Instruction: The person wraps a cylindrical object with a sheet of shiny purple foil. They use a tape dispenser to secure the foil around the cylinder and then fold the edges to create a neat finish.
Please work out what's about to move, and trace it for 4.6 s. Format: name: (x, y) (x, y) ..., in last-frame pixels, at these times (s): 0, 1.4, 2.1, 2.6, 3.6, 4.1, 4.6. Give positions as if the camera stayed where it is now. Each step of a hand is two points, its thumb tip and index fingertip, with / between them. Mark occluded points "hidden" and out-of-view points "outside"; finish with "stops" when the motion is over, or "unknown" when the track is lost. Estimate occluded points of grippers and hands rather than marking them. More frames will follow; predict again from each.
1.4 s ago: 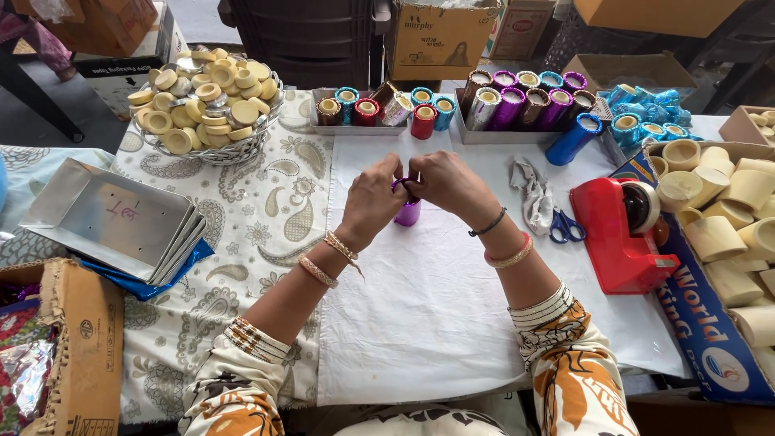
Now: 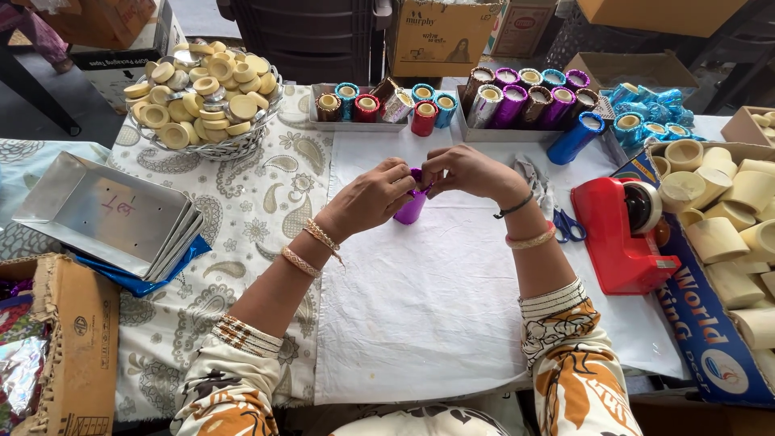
left hand: (412, 199)/(415, 186) (401, 187)/(405, 178) (409, 192)/(405, 179) (406, 190)/(409, 183) (404, 177)/(401, 165) (392, 160)/(398, 157) (398, 198)/(402, 178)
right hand: (425, 197)/(424, 184) (420, 193)/(411, 182) (419, 196)/(415, 183) (416, 197)/(413, 182) (406, 174)/(410, 163) (408, 172)/(418, 166) (406, 173)/(418, 168)

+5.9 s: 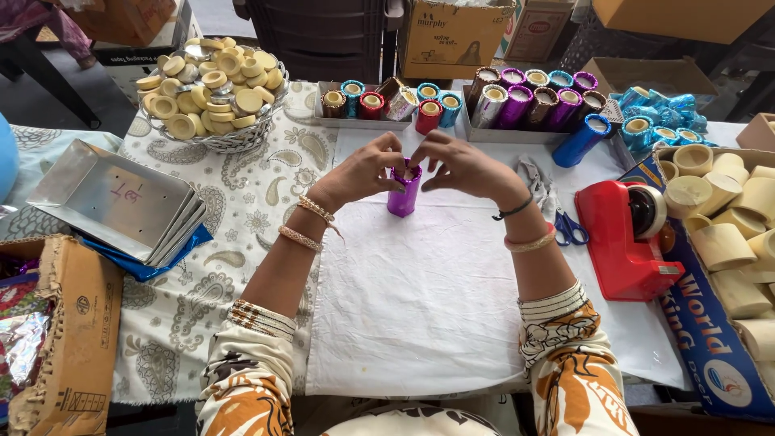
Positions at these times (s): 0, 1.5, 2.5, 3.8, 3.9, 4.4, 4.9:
left hand: (404, 189)/(408, 173) (402, 172)/(401, 159) (417, 181)/(403, 161) (415, 191)/(421, 184) (415, 190)/(421, 182) (417, 188)/(413, 168) (411, 188)/(417, 180)
right hand: (416, 194)/(410, 171) (408, 183)/(408, 173) (412, 168)/(412, 162) (425, 160)/(428, 154) (428, 165)/(433, 160) (420, 187)/(418, 176) (418, 186)/(421, 177)

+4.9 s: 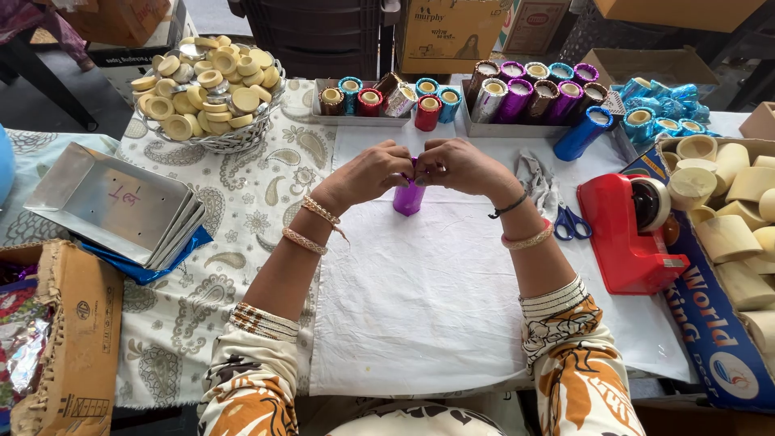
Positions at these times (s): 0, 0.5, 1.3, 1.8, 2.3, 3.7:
left hand: (410, 185)/(415, 177) (410, 186)/(414, 173) (402, 196)/(414, 164) (400, 178)/(409, 154) (412, 157)/(410, 158) (412, 187)/(416, 175)
right hand: (416, 183)/(420, 174) (418, 185)/(419, 173) (417, 185)/(418, 174) (417, 185)/(415, 173) (416, 186)/(416, 177) (431, 147)/(432, 147)

